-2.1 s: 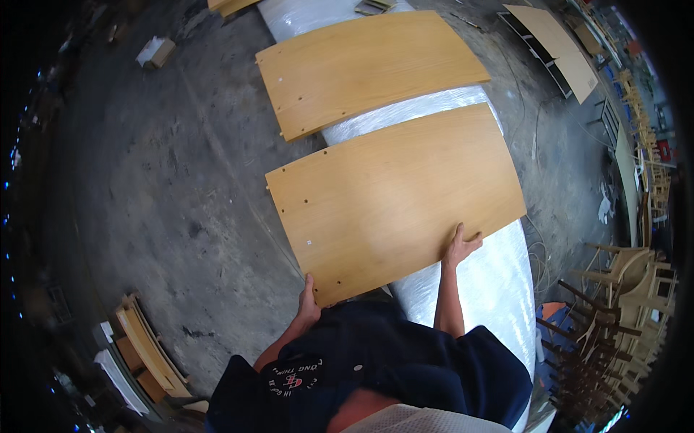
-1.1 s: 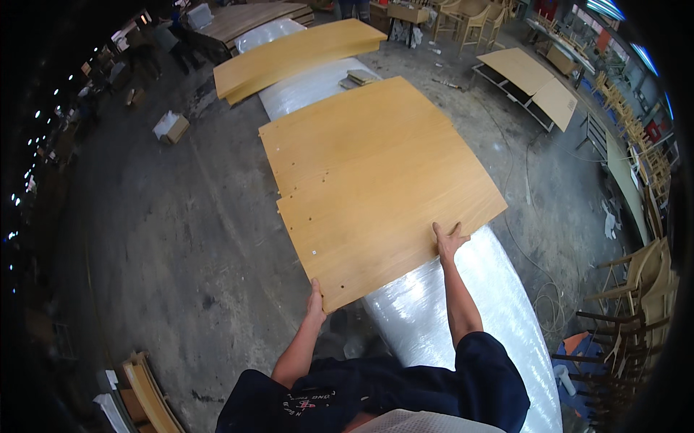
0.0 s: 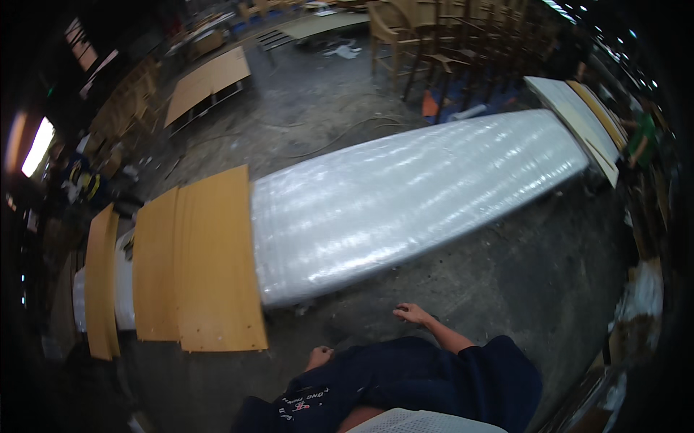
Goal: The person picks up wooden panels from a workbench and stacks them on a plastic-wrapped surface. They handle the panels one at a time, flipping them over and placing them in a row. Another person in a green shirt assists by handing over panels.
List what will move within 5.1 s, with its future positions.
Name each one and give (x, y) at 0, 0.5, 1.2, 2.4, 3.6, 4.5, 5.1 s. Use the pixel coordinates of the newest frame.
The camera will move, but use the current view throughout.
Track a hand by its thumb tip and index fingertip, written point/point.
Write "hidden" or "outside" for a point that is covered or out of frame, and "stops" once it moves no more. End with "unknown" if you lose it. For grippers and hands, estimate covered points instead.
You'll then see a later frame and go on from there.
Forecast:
left hand: (331, 351)/(328, 351) (454, 286)/(450, 287) (551, 239)/(547, 241) (613, 175)/(611, 176) (618, 162)/(617, 164) (625, 160)/(623, 161) (623, 164)/(622, 164)
right hand: (394, 311)/(398, 307) (524, 315)/(519, 314) (563, 320)/(558, 322) (625, 180)/(623, 183) (620, 162)/(618, 164) (609, 146)/(608, 146) (604, 150)/(601, 146)

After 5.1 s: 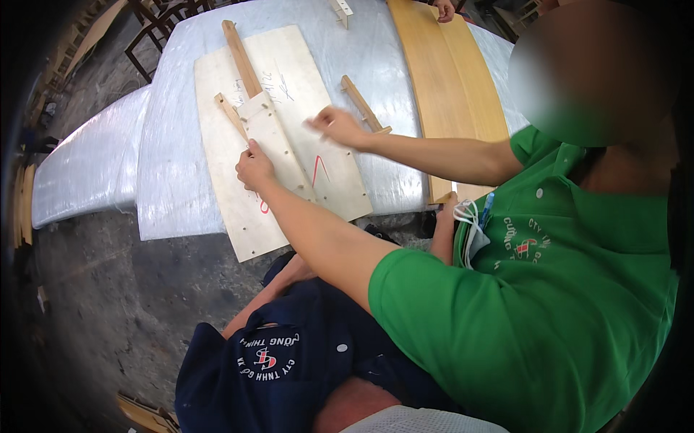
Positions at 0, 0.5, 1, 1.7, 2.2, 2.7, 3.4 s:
narrow wooden panel with white label: (430, 97) (427, 100) (433, 108) (431, 111) (404, 100) (387, 127) (280, 273)
pale plywood template with writing: (280, 141) (280, 141) (280, 141) (280, 141) (257, 132) stops
left hand: (331, 260)/(333, 255) (326, 261)/(328, 256) (339, 259)/(339, 250) (352, 232)/(346, 222) (381, 174)/(379, 174) (364, 271)/(348, 259) (235, 388)/(219, 386)
right hand: (260, 182)/(255, 166) (280, 123)/(244, 137) (447, 173)/(444, 172) (464, 197)/(461, 198) (445, 167)/(429, 169) (408, 105)/(382, 110) (249, 231)/(220, 246)

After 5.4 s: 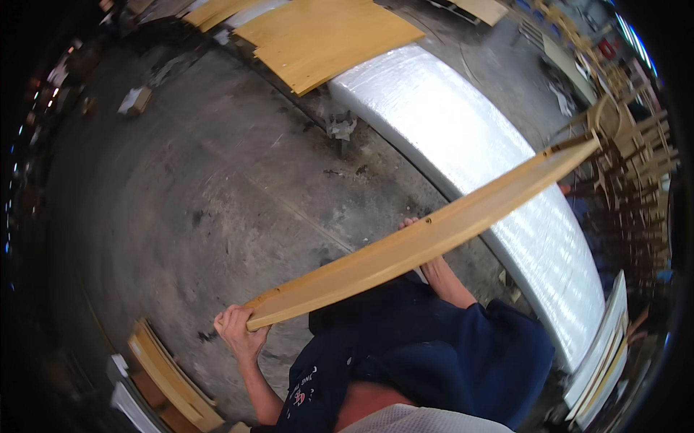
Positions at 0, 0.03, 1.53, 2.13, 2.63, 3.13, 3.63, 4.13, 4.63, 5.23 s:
narrow wooden panel with white label: (428, 238) (426, 231) (388, 81) (488, 114) stops
left hand: (273, 319)/(258, 311) (266, 309)/(248, 302) (305, 104)/(302, 111) (426, 212)/(427, 206) (498, 311)/(500, 306) (529, 389)/(529, 386) (543, 407)/(543, 404) outside/(552, 432) outside outside
right hand: (431, 221)/(418, 221) (427, 215)/(414, 215) (385, 120)/(388, 125) (388, 343)/(384, 340) (415, 367)/(410, 363) (455, 400)/(452, 396) outside outside outside outside

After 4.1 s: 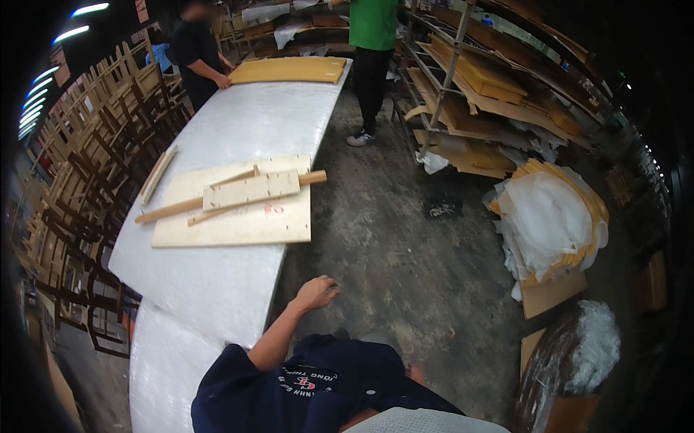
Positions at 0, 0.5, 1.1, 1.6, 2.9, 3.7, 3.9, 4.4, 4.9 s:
left hand: (335, 293)/(333, 286) (364, 201)/(362, 198) (376, 167)/(373, 167) (375, 168)/(372, 168) (368, 175)/(366, 175) (367, 168)/(365, 169) (365, 160)/(363, 161) (321, 109)/(320, 116) (259, 97)/(259, 107)
right hand: (408, 365)/(405, 368) (429, 257)/(426, 260) (429, 241)/(428, 246) (420, 226)/(418, 232) (413, 225)/(411, 230) (415, 220)/(414, 225) (414, 218)/(413, 223) (380, 144)/(378, 148) (335, 105)/(333, 109)

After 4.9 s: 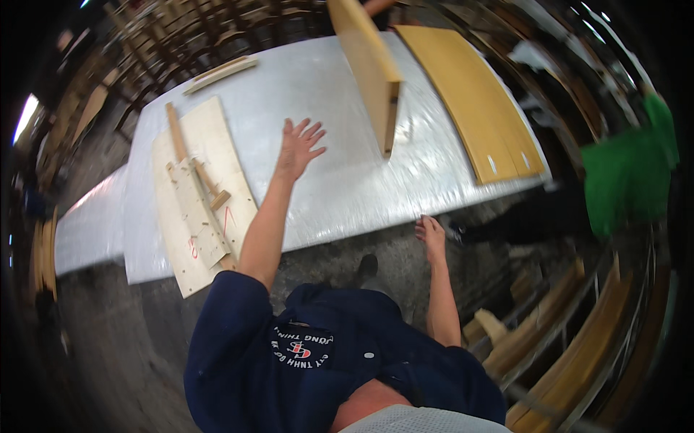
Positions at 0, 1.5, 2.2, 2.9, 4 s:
wide wooden panel with drilled holes: (367, 65) (353, 112) (370, 238) (452, 129) (312, 15)
left hand: (292, 121)/(313, 122) (315, 181)/(317, 192) (318, 272)/(328, 269) (379, 236)/(380, 157) (150, 19)/(170, 17)
right hand: (427, 221)/(422, 218) (454, 186)/(444, 181) (514, 260)/(507, 247) (584, 44)/(561, 48) (303, 129)/(307, 122)

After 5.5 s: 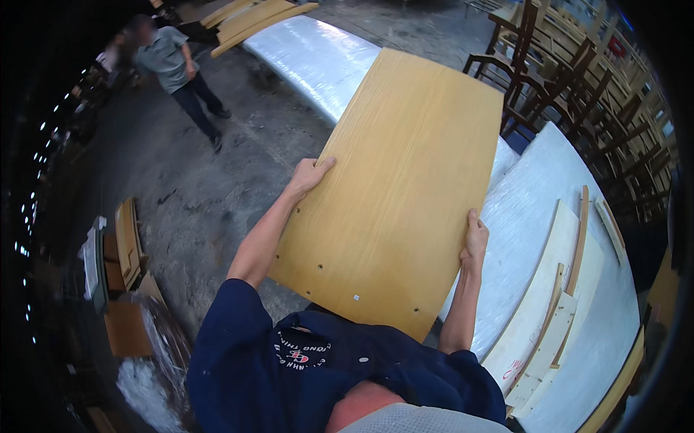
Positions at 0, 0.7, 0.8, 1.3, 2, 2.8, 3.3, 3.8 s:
wide wooden panel with drilled holes: (396, 189) (333, 92) (326, 84) (309, 67) (309, 60) (295, 53) (286, 50) (292, 55)
wide wooden panel with drilled holes: hidden hidden hidden hidden hidden hidden (389, 93) (348, 92)
left hand: (335, 162)/(331, 173) (274, 104)/(269, 110) (273, 89)/(268, 95) (259, 68)/(255, 76) (311, 84)/(311, 79) (286, 76)/(282, 73) (267, 77)/(264, 76) (262, 80)/(263, 87)
right hand: (475, 211)/(464, 215) (378, 101)/(373, 108) (361, 94)/(358, 102) (322, 75)/(327, 77) (343, 136)/(348, 143) (372, 128)/(373, 136) (364, 122)/(376, 139) (338, 122)/(339, 134)

